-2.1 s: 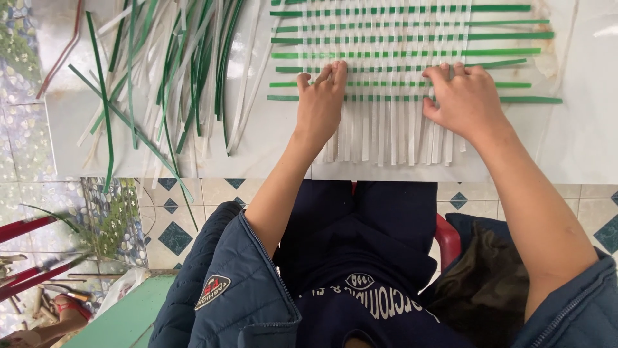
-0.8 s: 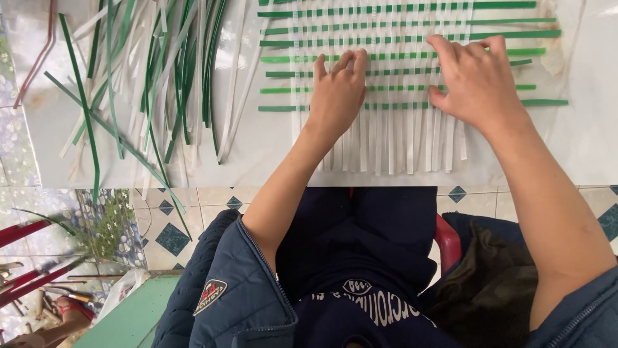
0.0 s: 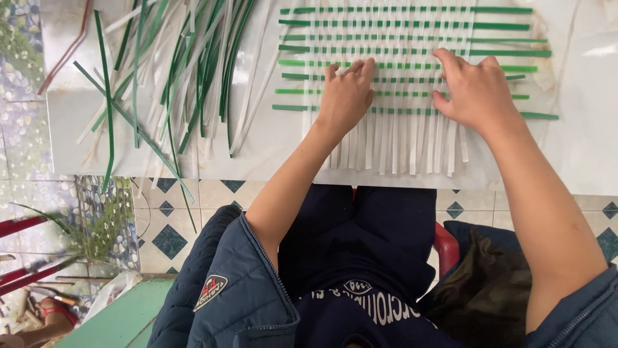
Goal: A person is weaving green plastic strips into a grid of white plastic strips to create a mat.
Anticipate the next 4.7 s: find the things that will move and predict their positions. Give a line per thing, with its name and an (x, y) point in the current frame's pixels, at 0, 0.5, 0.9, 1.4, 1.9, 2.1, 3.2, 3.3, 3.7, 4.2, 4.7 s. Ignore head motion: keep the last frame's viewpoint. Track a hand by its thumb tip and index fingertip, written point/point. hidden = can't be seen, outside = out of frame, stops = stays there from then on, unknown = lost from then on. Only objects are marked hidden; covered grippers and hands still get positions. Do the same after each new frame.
left hand: (360, 86)/(368, 67) (342, 80)/(364, 79) (348, 77)/(365, 70) (348, 70)/(366, 68) (353, 66)/(370, 56) (359, 76)/(377, 56) (356, 77)/(370, 58) (359, 71)/(370, 57) (353, 71)/(357, 62) (340, 71)/(356, 76) (333, 76)/(354, 79)
right hand: (436, 91)/(437, 53) (439, 74)/(443, 46) (434, 69)/(442, 76) (442, 75)/(440, 84) (440, 73)/(439, 78) (439, 73)/(438, 80) (429, 78)/(440, 75) (430, 77)/(440, 74) (429, 80)/(441, 73) (430, 81)/(439, 79) (428, 82)/(438, 77)

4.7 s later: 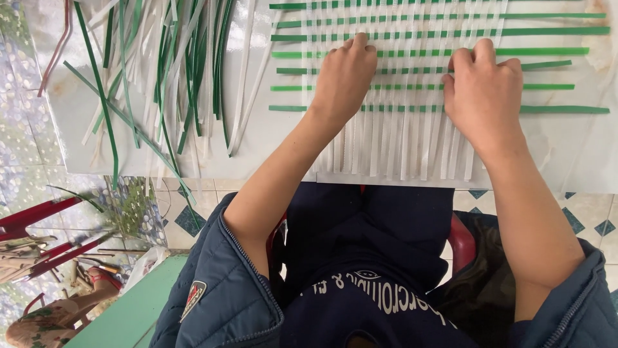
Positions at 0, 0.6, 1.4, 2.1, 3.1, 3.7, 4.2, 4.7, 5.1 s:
white plastic strip: (260, 73) (260, 73) (260, 73) (260, 73) (266, 53) (235, 33) (237, 35) (257, 38) (253, 38)
green and white woven mat: (404, 35) (404, 35) (404, 35) (404, 36) (400, 21) stops
left hand: (335, 70)/(359, 75) (337, 68)/(356, 74) (375, 81)/(367, 48) (371, 114)/(357, 81) (240, 128)/(235, 111) (231, 119)/(220, 107) (234, 117)/(229, 109) (233, 120)/(236, 116) (235, 124)/(236, 116)
right hand: (449, 74)/(461, 69) (449, 74)/(459, 69) (416, 62)/(447, 20) (387, 78)/(440, 19) (386, 82)/(438, 22) (386, 83)/(439, 25) stops

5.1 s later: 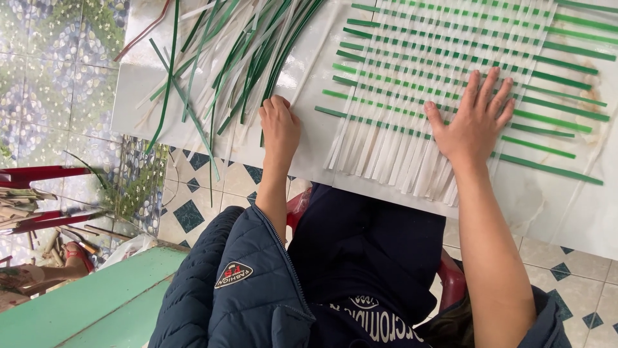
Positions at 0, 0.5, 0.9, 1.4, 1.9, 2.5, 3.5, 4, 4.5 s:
white plastic strip: (318, 53) (317, 56) (317, 58) (279, 45) hidden hidden hidden hidden hidden
left hand: (283, 115)/(286, 108) (291, 114)/(289, 106) (290, 114)/(291, 111) (273, 105)/(275, 105) (223, 58)/(204, 39) (265, 95)/(264, 87) (239, 97)/(241, 90) (236, 100)/(239, 98) (244, 99)/(240, 107)

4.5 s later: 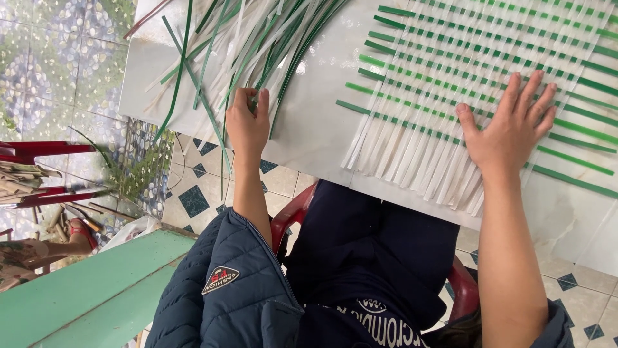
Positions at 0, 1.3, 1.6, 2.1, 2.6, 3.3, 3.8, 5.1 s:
green plastic strip: hidden (270, 45) (255, 61) (218, 78) (434, 142) (453, 152) (452, 155) (427, 157)
left hand: (263, 91)/(258, 98) (232, 91)/(237, 96) (197, 114)/(215, 121) (158, 166)/(175, 157) (325, 119)/(327, 134) (340, 114)/(342, 126) (345, 117)/(338, 133) (329, 130)/(334, 131)
right hand: (461, 103)/(519, 72) (460, 104)/(518, 73) (459, 106)/(517, 74) (459, 107)/(516, 76) (548, 189)/(560, 166) (419, 181)/(453, 150) (407, 187)/(447, 153) (410, 183)/(429, 159)

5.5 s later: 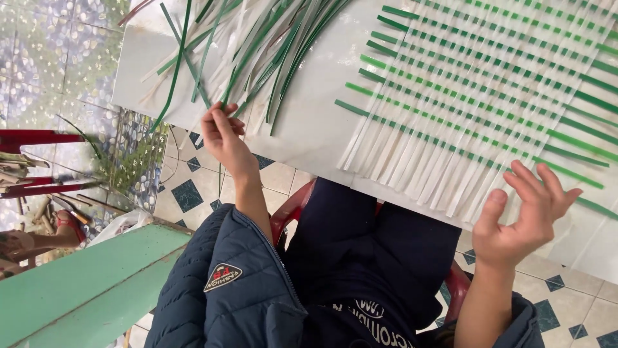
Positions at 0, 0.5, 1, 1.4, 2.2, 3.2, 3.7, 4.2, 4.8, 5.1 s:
green plastic strip: (249, 41) (238, 22) (242, 21) hidden hidden hidden hidden hidden hidden hidden
green plastic strip: hidden hidden hidden hidden hidden hidden (281, 17) (264, 44) (214, 52) (257, 60)
left hand: (216, 113)/(223, 108) (210, 87)/(214, 75) (220, 84)/(225, 72) (233, 68)/(213, 49) (283, 28)/(290, 20) (281, 13)/(287, 17) (267, 44)/(271, 44) (208, 91)/(212, 82) (158, 129)/(157, 118) (190, 115)/(193, 109)
right hand: (500, 188)/(502, 180) (445, 176)/(489, 150) (444, 177)/(488, 150) (444, 177)/(488, 150) (443, 176)/(486, 150) (444, 176)/(488, 149) (445, 176)/(489, 151) (446, 179)/(490, 152) (445, 180)/(489, 153) (449, 183)/(488, 157)

